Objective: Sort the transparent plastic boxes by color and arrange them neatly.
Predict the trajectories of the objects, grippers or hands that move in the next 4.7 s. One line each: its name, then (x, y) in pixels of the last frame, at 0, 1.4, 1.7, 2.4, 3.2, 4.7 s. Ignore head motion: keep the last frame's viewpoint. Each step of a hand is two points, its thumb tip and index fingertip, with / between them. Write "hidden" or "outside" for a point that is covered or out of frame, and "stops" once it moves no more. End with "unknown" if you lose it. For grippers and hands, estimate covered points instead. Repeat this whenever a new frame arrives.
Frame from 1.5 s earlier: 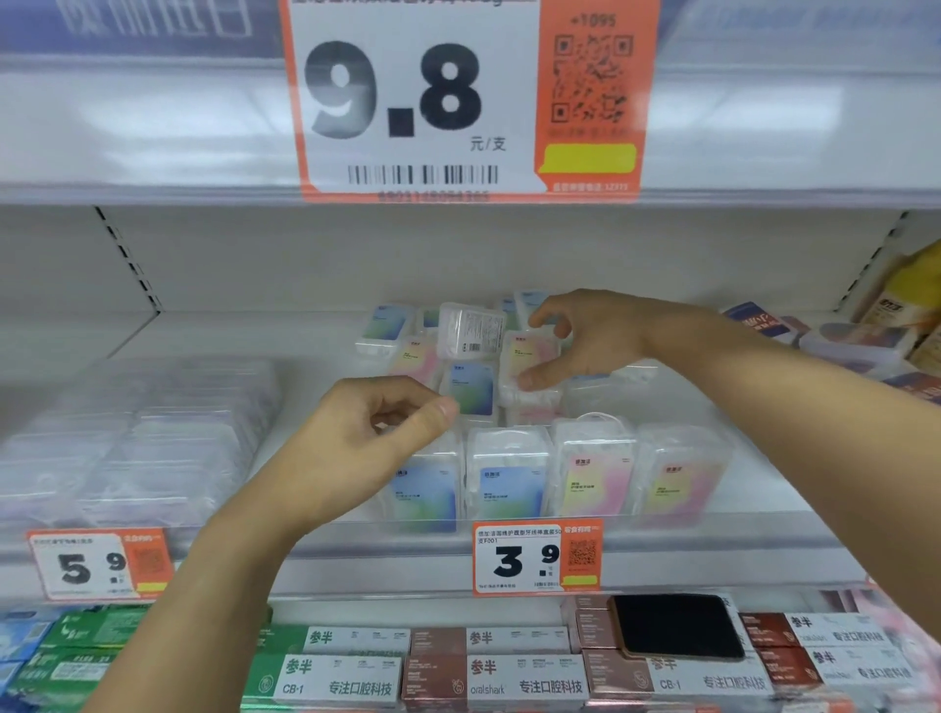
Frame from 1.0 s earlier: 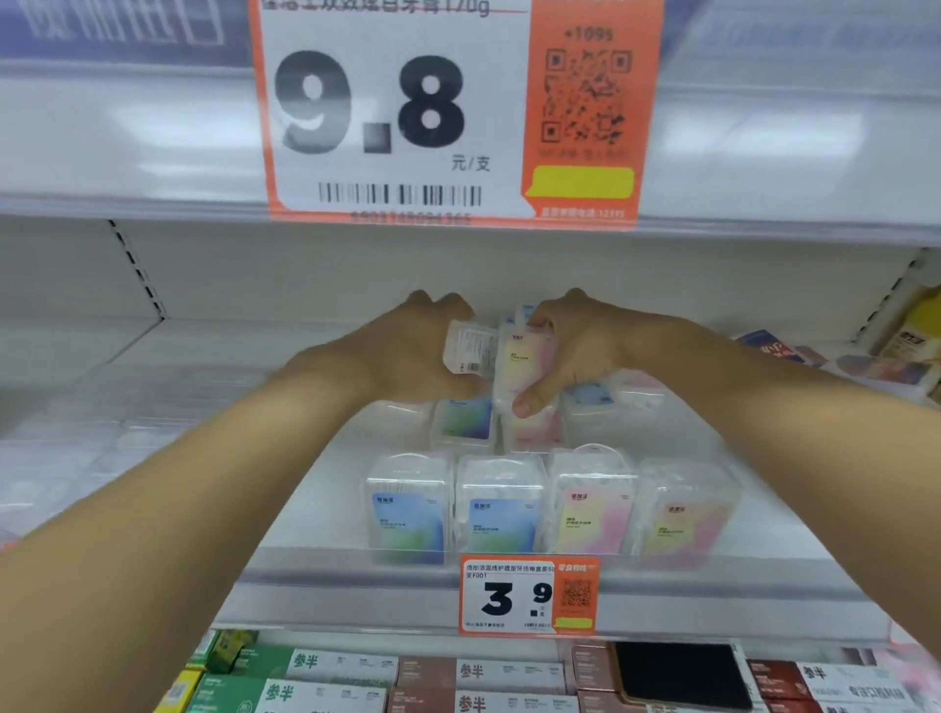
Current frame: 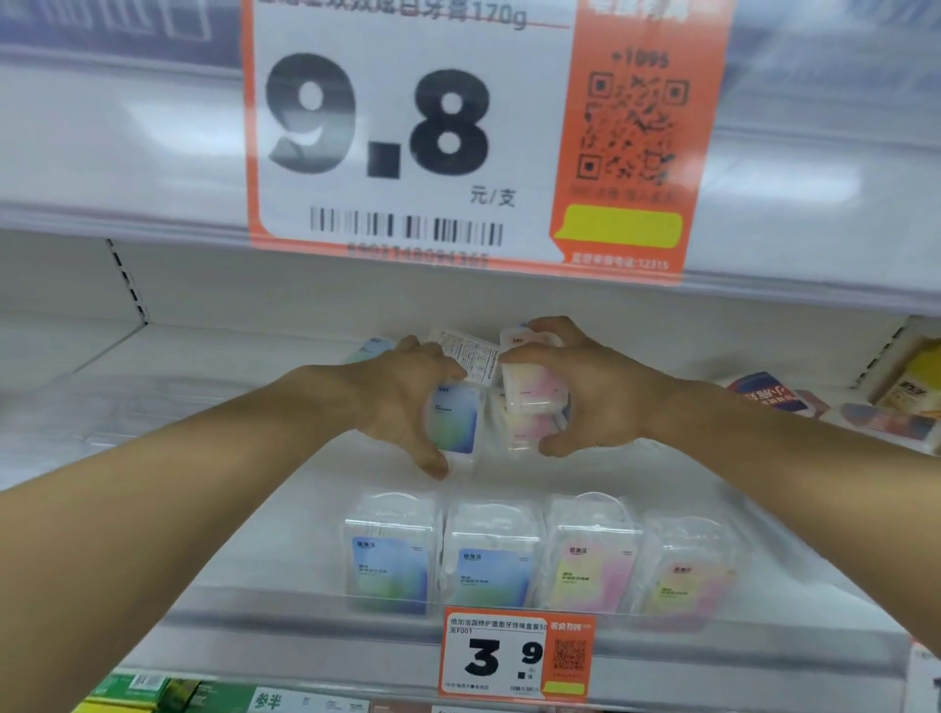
clear box with blue label: (454, 422) hidden (492, 479) (506, 484) stops
clear box with pink label: (534, 376) (568, 462) (590, 480) (598, 491) stops
clear box with pink label: (525, 426) (525, 426) (525, 426) (525, 426) (517, 420) (701, 441)
clear box with pink label: (466, 356) (466, 356) (466, 356) (466, 356) (443, 358) (498, 335)
right hand: (541, 454)/(500, 357) (551, 439)/(548, 449) (571, 454)/(565, 474) (568, 393)/(577, 399) (494, 469)/(516, 419) (710, 437)/(709, 380)

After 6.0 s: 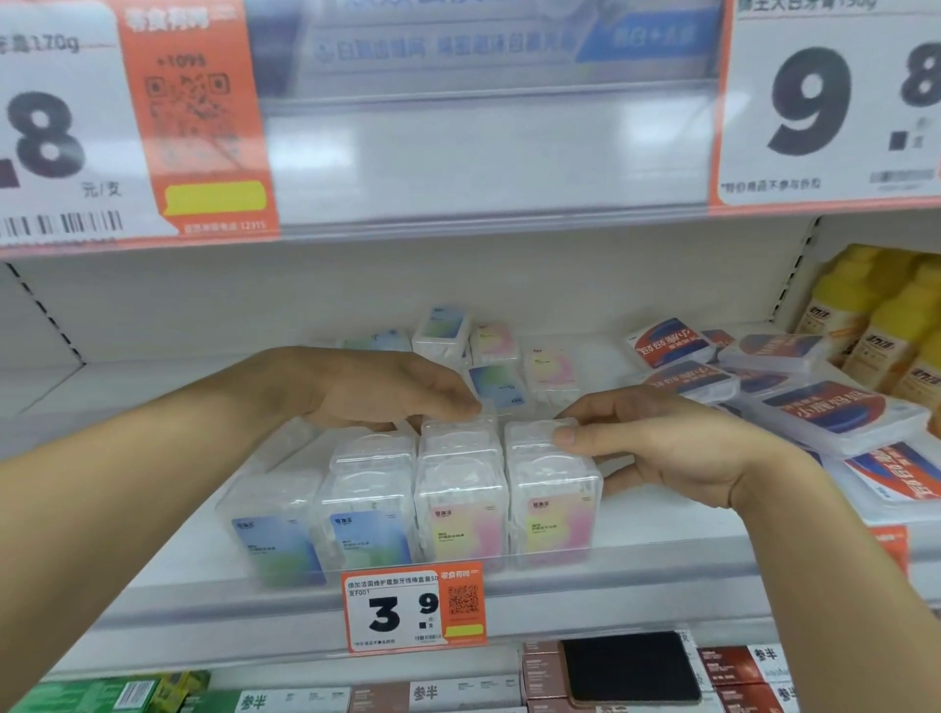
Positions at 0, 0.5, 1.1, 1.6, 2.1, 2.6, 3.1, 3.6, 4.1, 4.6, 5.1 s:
clear box with pink label: (550, 373) (550, 373) (563, 378) (536, 407) stops
clear box with blue label: (308, 355) (308, 355) (308, 355) (308, 355) (308, 355) (308, 355) (308, 355) (310, 356) (291, 372) (317, 433) (307, 456)
clear box with blue label: (443, 332) (443, 332) (443, 332) (443, 332) (443, 332) (443, 332) (428, 343) (407, 351) (373, 358) (396, 402) (391, 405)
left hand: (476, 419)/(474, 425) (478, 428)/(477, 432) (490, 410)/(477, 425) (494, 404)/(487, 428) (501, 402)/(488, 430) (287, 407)/(268, 378) (299, 418)/(260, 393) (311, 369)/(279, 330) (300, 392)/(277, 333) (317, 411)/(325, 404) (304, 418)/(313, 452)
right hand: (562, 442)/(541, 440) (562, 348)/(546, 324) (574, 377)/(560, 336) (538, 393)/(522, 393) (537, 399)/(521, 404) (445, 322)/(459, 321) (433, 349)/(445, 330) (404, 362)/(408, 312) (382, 364)/(383, 329) (364, 385)/(391, 391) (370, 380)/(393, 397)

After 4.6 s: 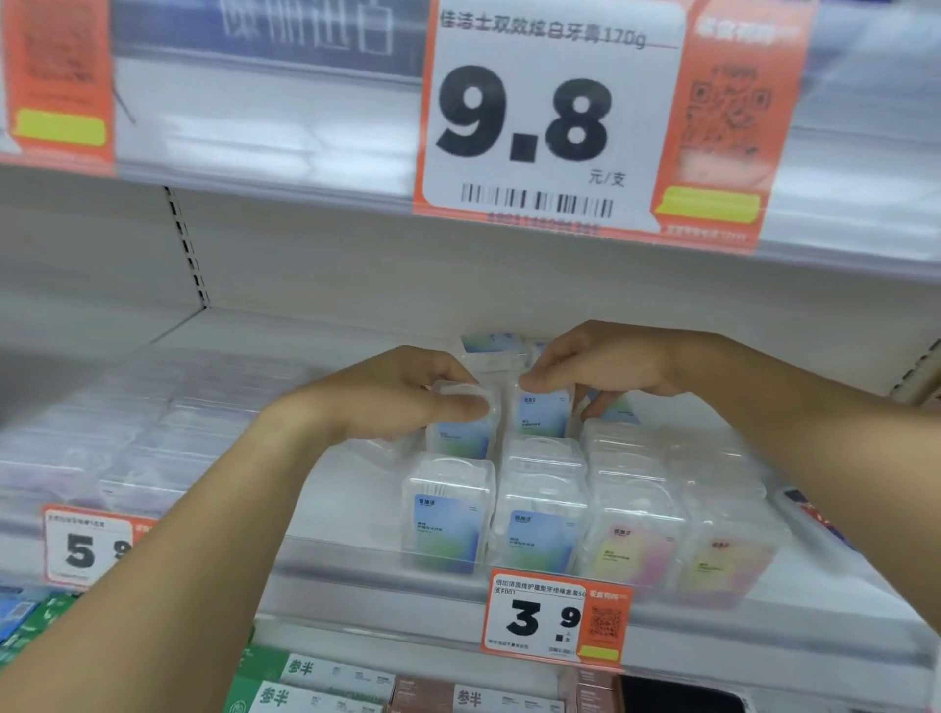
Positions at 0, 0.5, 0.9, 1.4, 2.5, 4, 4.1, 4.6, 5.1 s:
clear box with pink label: (382, 447) hidden hidden hidden (390, 363) (549, 368) (564, 368) (596, 365) (581, 362)
clear box with pink label: (607, 368) (607, 368) (607, 368) (607, 368) (607, 368) (610, 364) (614, 365) (693, 353) (626, 371)
clear box with blue label: (462, 423) (455, 444) (458, 452) (459, 447) stops
clear box with blue label: (493, 351) (493, 351) (493, 351) (493, 351) (512, 339) (464, 417) stops
left hand: (485, 403)/(486, 398) (475, 408)/(469, 442) (485, 431)/(476, 461) (476, 404)/(472, 440) (401, 374)/(383, 318) (572, 361)/(553, 334) (584, 359)/(565, 333) (612, 352)/(594, 333) (599, 352)/(584, 333)
right hand: (519, 386)/(531, 396) (527, 383)/(536, 402) (522, 409)/(538, 422) (529, 399)/(530, 429) (516, 341)/(514, 308) (596, 367)/(624, 339) (603, 374)/(629, 341) (684, 371)/(681, 344) (622, 398)/(631, 362)

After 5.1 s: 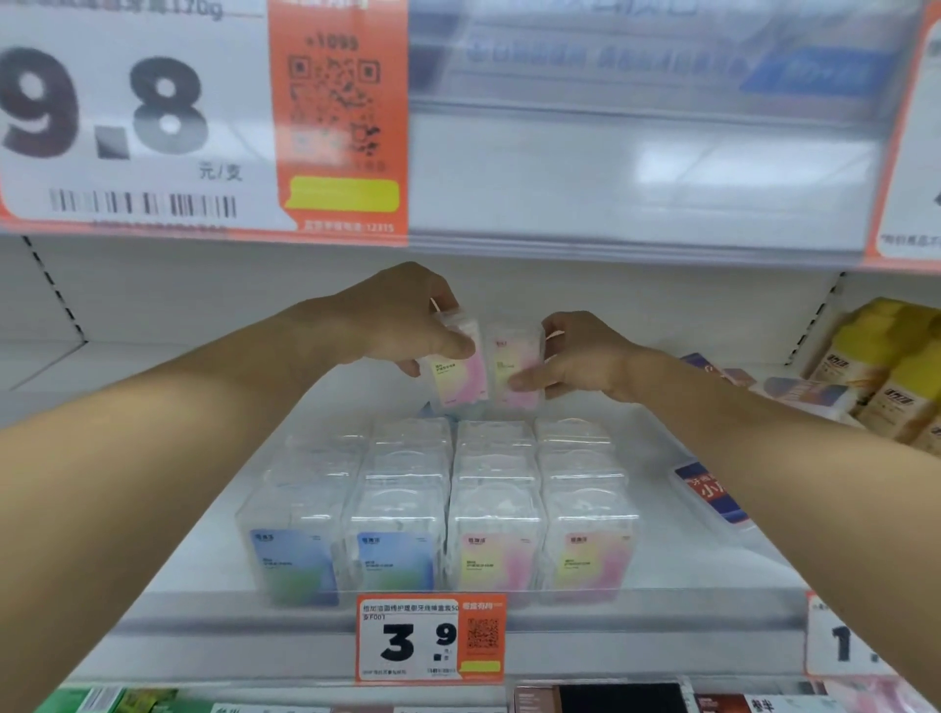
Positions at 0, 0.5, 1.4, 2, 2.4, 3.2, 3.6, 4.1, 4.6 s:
clear box with pink label: (456, 363) (502, 390) (491, 413) stops
clear box with pink label: (516, 366) (571, 387) (567, 411) stops
clear box with blue label: (432, 410) (432, 410) (432, 410) (432, 410) (378, 397) (326, 389) (336, 399) (328, 415) hidden
clear box with blue label: (456, 361) (456, 361) (456, 361) (456, 361) (436, 361) (420, 379) (419, 393) (415, 409) (417, 408)
left hand: (473, 351)/(462, 332) (524, 392)/(520, 375) (517, 397)/(494, 420) (446, 389)/(428, 378) (366, 407)/(355, 411) (370, 354)/(367, 344) (364, 376)/(368, 389) (352, 408)/(371, 417) (395, 392)/(397, 405)
right hand: (514, 394)/(526, 356) (577, 387)/(561, 374) (564, 404)/(546, 416) (501, 343)/(505, 339) (432, 347)/(447, 339) (418, 368)/(423, 363) (400, 370)/(412, 392) (390, 405)/(421, 412) (523, 362)/(538, 367)

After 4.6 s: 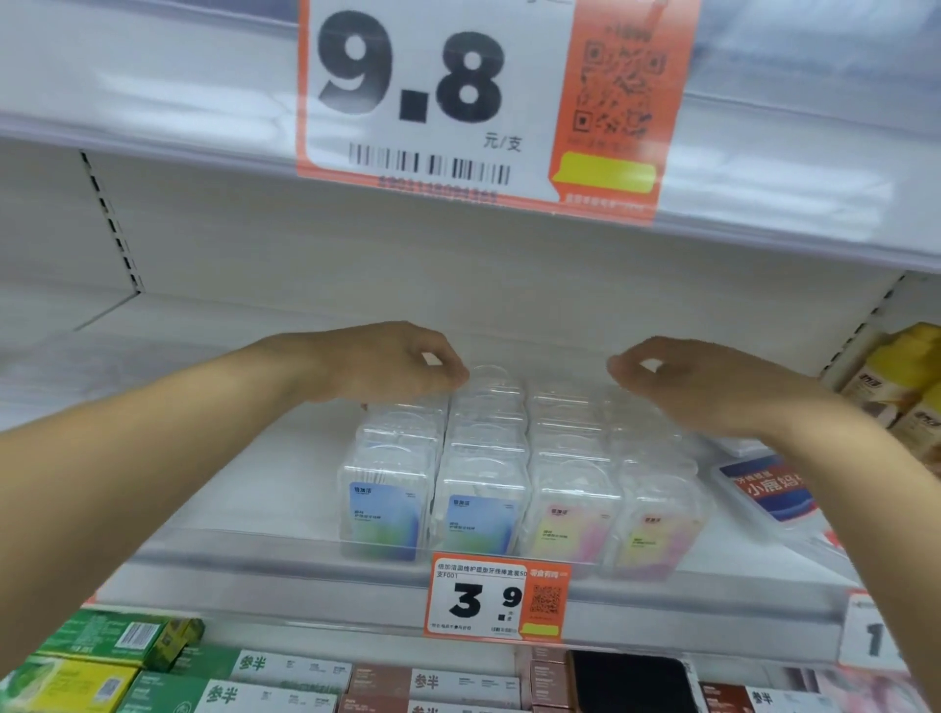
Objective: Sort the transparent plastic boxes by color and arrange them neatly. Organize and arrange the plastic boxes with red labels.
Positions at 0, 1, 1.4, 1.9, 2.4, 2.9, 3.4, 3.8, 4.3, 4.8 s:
flat box with red and blue label: hidden (891, 477) (891, 477) (891, 477) (891, 477) (818, 437) (828, 455) outside outside outside
flat box with red and blue label: hidden hidden outside outside outside (908, 495) outside outside outside outside
flat box with red and blue label: (875, 546) (875, 546) (875, 546) (875, 546) (876, 535) (837, 503) (802, 473) (776, 451) (776, 451) (761, 450)
flat box with red and blue label: (767, 488) (767, 488) (767, 488) (767, 488) (798, 483) (725, 432) (769, 429) stops
flat box with red and blue label: hidden (760, 426) (760, 426) (760, 426) (760, 426) (744, 398) (777, 402) stops
flat box with red and blue label: hidden (839, 411) (839, 411) (839, 411) (839, 411) (855, 396) (924, 406) stops
left hand: (473, 367)/(468, 380) (514, 373)/(518, 385) (461, 396)/(435, 347) (677, 404)/(668, 357) (842, 552)/(822, 471) (777, 491)/(769, 433) (790, 488)/(756, 444) (900, 581)/(859, 518) (864, 561)/(831, 503) (777, 467)/(739, 426)
right hand: (601, 350)/(604, 357) (620, 376)/(603, 369) (635, 393)/(622, 364) (846, 411)/(837, 399) (895, 577)/(906, 457) (834, 508)/(874, 422) (899, 525)/(936, 435) outside/(923, 472) (927, 577)/(915, 515) (836, 441)/(841, 422)

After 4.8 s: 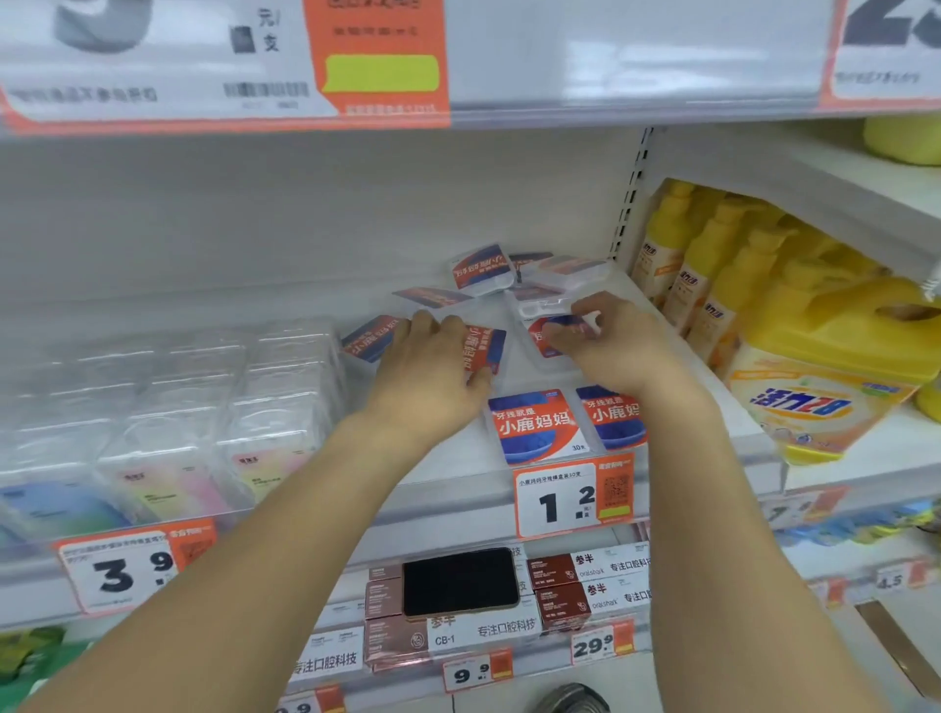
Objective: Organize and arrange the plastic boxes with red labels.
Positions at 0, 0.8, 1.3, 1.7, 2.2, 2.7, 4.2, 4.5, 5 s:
flat box with red and blue label: (478, 350) (468, 330) (517, 405) (518, 402) (503, 344) (540, 346) (526, 355) stops
flat box with red and blue label: (559, 335) (591, 330) (632, 362) (638, 352) (606, 327) (625, 321) (595, 348) stops
left hand: (488, 365)/(463, 329) (493, 366)/(441, 288) (516, 389)/(457, 355) (527, 414)/(465, 359) (509, 351)/(465, 310) (535, 353)/(511, 327) (560, 379)/(545, 331) (558, 388)/(547, 344) (552, 389)/(549, 344)
right hand: (544, 325)/(569, 303) (589, 335)/(591, 279) (606, 353)/(644, 332) (642, 321)/(667, 293) (639, 288)/(625, 274) (640, 294)/(656, 272) (592, 366)/(620, 333) (591, 386)/(616, 345) (593, 387)/(596, 345)

